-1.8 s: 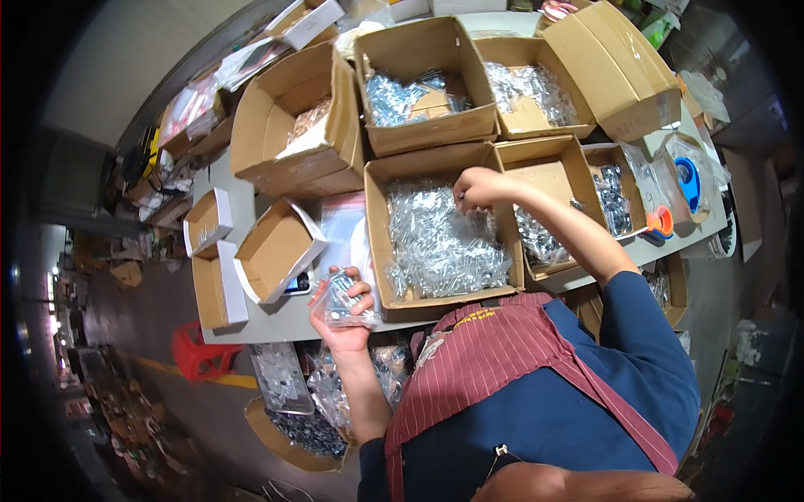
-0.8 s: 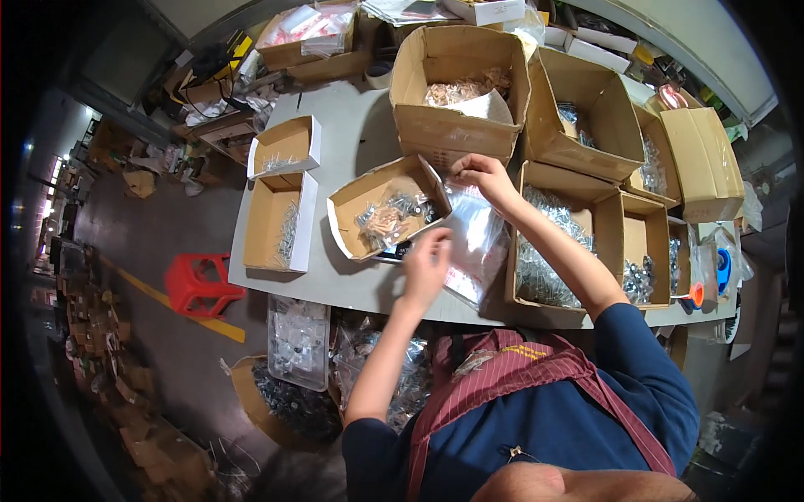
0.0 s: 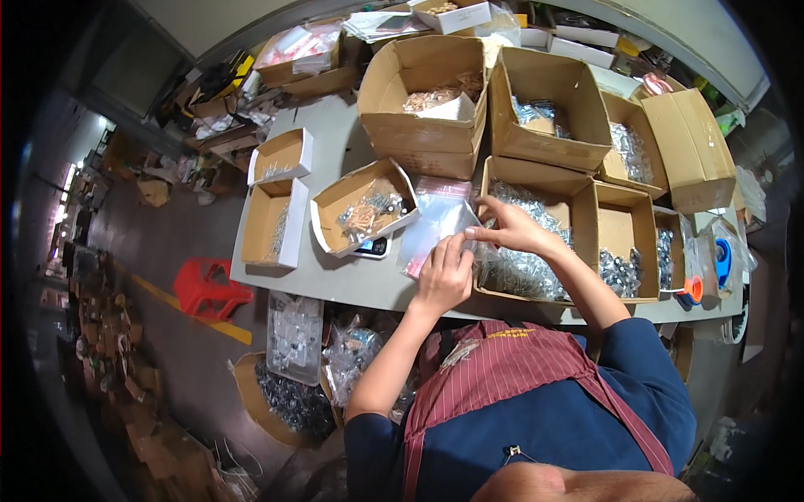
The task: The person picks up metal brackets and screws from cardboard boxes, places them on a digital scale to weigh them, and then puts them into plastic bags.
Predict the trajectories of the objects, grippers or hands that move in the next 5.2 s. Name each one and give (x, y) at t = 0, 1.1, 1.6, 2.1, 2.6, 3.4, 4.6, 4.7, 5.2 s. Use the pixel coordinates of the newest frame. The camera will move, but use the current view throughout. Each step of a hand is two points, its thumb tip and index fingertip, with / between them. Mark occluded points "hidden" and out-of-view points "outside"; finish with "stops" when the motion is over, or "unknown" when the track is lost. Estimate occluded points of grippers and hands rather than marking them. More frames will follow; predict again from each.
clear zip bag: (480, 245) (505, 248) (502, 259) (454, 311) (433, 337) (445, 336) (338, 319) (342, 314) (379, 296)
left hand: (463, 261)/(463, 254) (348, 216)/(333, 206) (411, 217)/(395, 193) (430, 281)/(421, 272) (430, 328)/(440, 334) (430, 331)/(420, 326) (327, 326)/(323, 321) (330, 319)/(327, 313) (359, 309)/(359, 298)
right hand: (472, 226)/(478, 204) (507, 237)/(503, 229) (507, 248)/(504, 246) (466, 295)/(474, 297) (439, 333)/(450, 338) (452, 314)/(424, 304) (422, 215)/(413, 208) (425, 211)/(409, 208) (410, 299)/(406, 291)

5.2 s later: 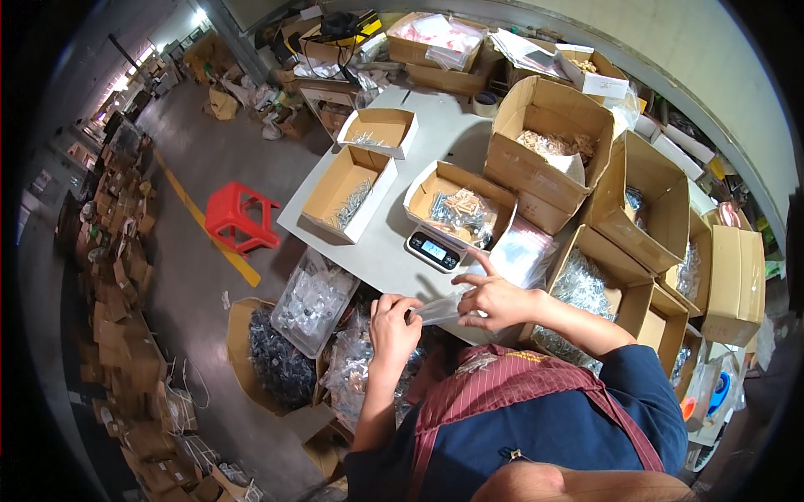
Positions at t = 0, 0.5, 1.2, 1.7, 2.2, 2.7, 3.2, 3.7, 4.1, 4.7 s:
clear zip bag: (436, 310) (411, 302) (436, 270) (447, 271) (452, 297) (460, 314) (461, 278) (457, 276) (458, 283) (446, 277)
packet of wooden dowels: (465, 203) (463, 202) (470, 197) (463, 206) (461, 284) hidden hidden hidden hidden hidden
packet of white caps: hidden hidden hidden hidden hidden hidden (460, 220) (474, 212) (463, 271) hidden
left hand: (411, 314)/(416, 304) (389, 308)/(384, 304) (417, 275)/(415, 275) (433, 271)/(430, 267) (434, 281)/(432, 281) (448, 290)/(446, 288) (447, 290)/(445, 290) (446, 285)/(442, 288) (443, 284)/(438, 287) (435, 291)/(431, 290)
right hand: (465, 325)/(463, 315) (482, 217)/(470, 195) (478, 190)/(473, 193) (484, 218)/(467, 199) (479, 270)/(470, 264) (478, 307)/(467, 304) (451, 215)/(462, 202) (481, 194)/(473, 206) (481, 267)/(472, 264) (450, 214)/(442, 199)

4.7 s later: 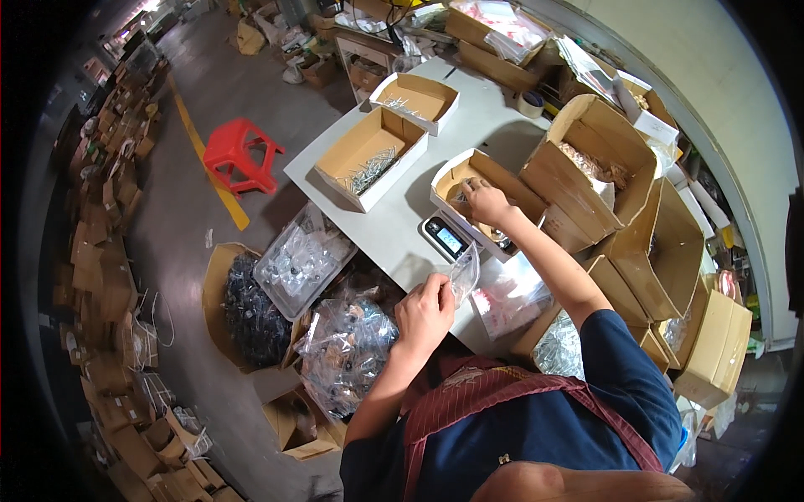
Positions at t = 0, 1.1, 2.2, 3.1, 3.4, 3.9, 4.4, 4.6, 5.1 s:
clear zip bag: (462, 274) (471, 290) (474, 285) (483, 307) (472, 291) (473, 288) (475, 297) (472, 298) (463, 290)
packet of long bluish screws: (462, 201) (497, 264) (553, 321) (486, 311) hidden hidden hidden hidden hidden
packet of small silver screws: (501, 217) (501, 217) (501, 217) (501, 217) (498, 216) (499, 207) (484, 284) (478, 283) (466, 288)
left hand: (448, 286)/(443, 284) (465, 288)/(458, 291) (465, 291)/(461, 295) (468, 306)/(464, 311) (462, 298)/(458, 302) (461, 296)/(459, 299) (463, 297)/(459, 301) (464, 304)/(461, 308) (440, 288)/(437, 294)
right hand: (471, 205)/(466, 187) (522, 237)/(509, 243) (574, 338)/(560, 328) (502, 298)/(492, 277) (514, 234)/(508, 217) (507, 203)/(507, 202) (491, 280)/(495, 284) (487, 280)/(489, 284) (494, 294)/(490, 288)

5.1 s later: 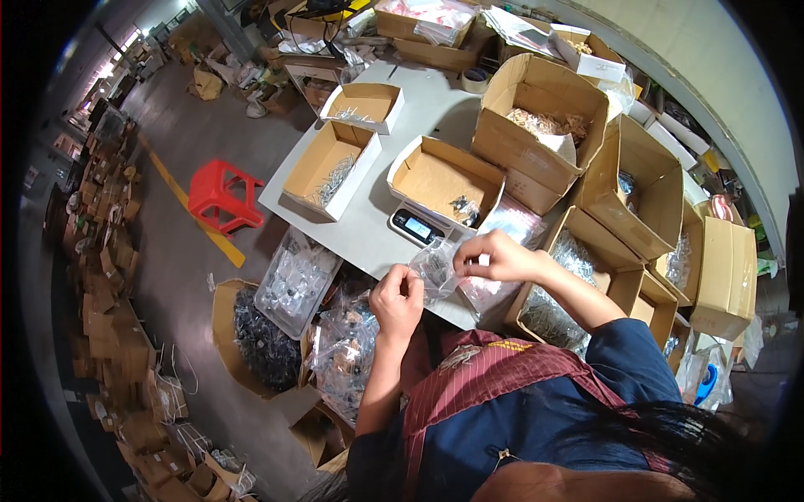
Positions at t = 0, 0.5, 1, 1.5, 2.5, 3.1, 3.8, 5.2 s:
clear zip bag: (435, 270) (434, 265) (435, 263) (437, 268) (447, 302) (437, 301) (447, 319) (594, 297)
packet of dark metal brackets: (465, 210) (467, 204) (463, 210) (437, 263) hidden hidden hidden hidden
left hand: (413, 274)/(411, 279) (414, 277)/(414, 284) (418, 274)/(419, 281) (424, 273)/(423, 280) (431, 270)/(432, 262) (409, 280)/(408, 276) (433, 295)/(429, 293) (573, 310)/(581, 284)
right hand: (464, 268)/(460, 263) (468, 199)/(474, 194) (461, 205)/(464, 202) (435, 241)/(438, 237) (447, 286)/(446, 278) (439, 285)/(442, 280) (444, 299)/(446, 293) (595, 299)/(598, 274)

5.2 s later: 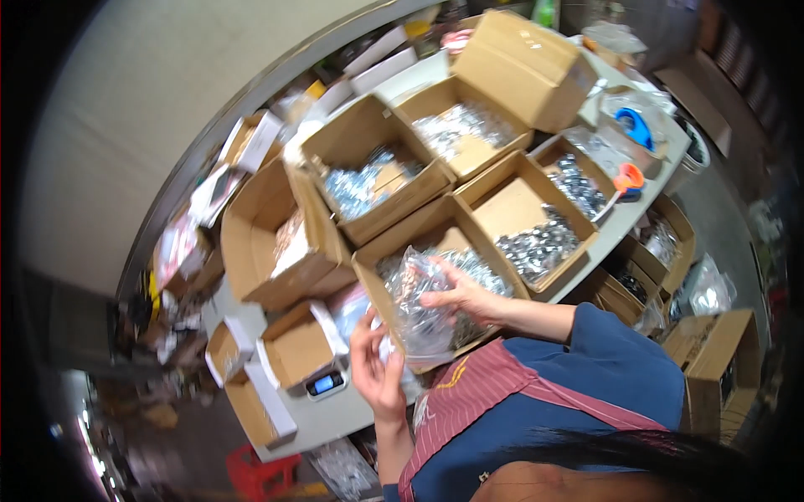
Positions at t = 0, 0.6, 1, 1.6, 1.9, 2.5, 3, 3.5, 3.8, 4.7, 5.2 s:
clear zip bag: (418, 305) (341, 451) (408, 469) (406, 456) hidden hidden hidden hidden hidden hidden hidden
left hand: (401, 351)/(384, 328) (345, 456)/(338, 454) (427, 478)/(407, 479) (412, 455)/(404, 452) (375, 392)/(366, 389) (388, 338)/(380, 338) (413, 446)/(401, 442) (436, 433)/(411, 445) (441, 434)/(416, 445) (283, 233)/(279, 220) (332, 201)/(333, 199)
right hand: (423, 301)/(415, 271) (416, 307)/(410, 308) (392, 309)/(387, 309) (403, 289)/(396, 290) (403, 289)/(392, 286) (415, 276)/(401, 270) (423, 248)/(407, 242) (430, 272)/(423, 272) (470, 236)/(451, 229) (398, 153)/(377, 146) (397, 159)/(385, 138)

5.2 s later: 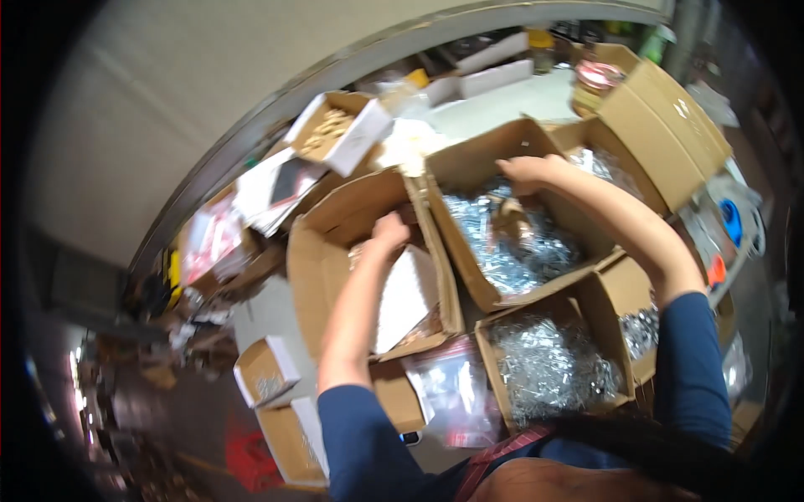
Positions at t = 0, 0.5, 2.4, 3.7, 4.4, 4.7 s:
bunch of dowel and screw packets: hidden (413, 221) (583, 369) (650, 364) (635, 362) (631, 360)
packet of black and silver parts: hidden hidden hidden (681, 260) (685, 279) (648, 335)
left hand: (434, 217)/(433, 213) (410, 209)/(413, 210) (577, 360)/(583, 346) (659, 351)/(654, 344) (638, 347)/(639, 339) (633, 352)/(631, 344)
right hand: (535, 199)/(521, 167) (520, 212)/(515, 195) (573, 177)/(570, 174) (679, 270)/(679, 255) (689, 285)/(683, 272) (653, 329)/(648, 326)

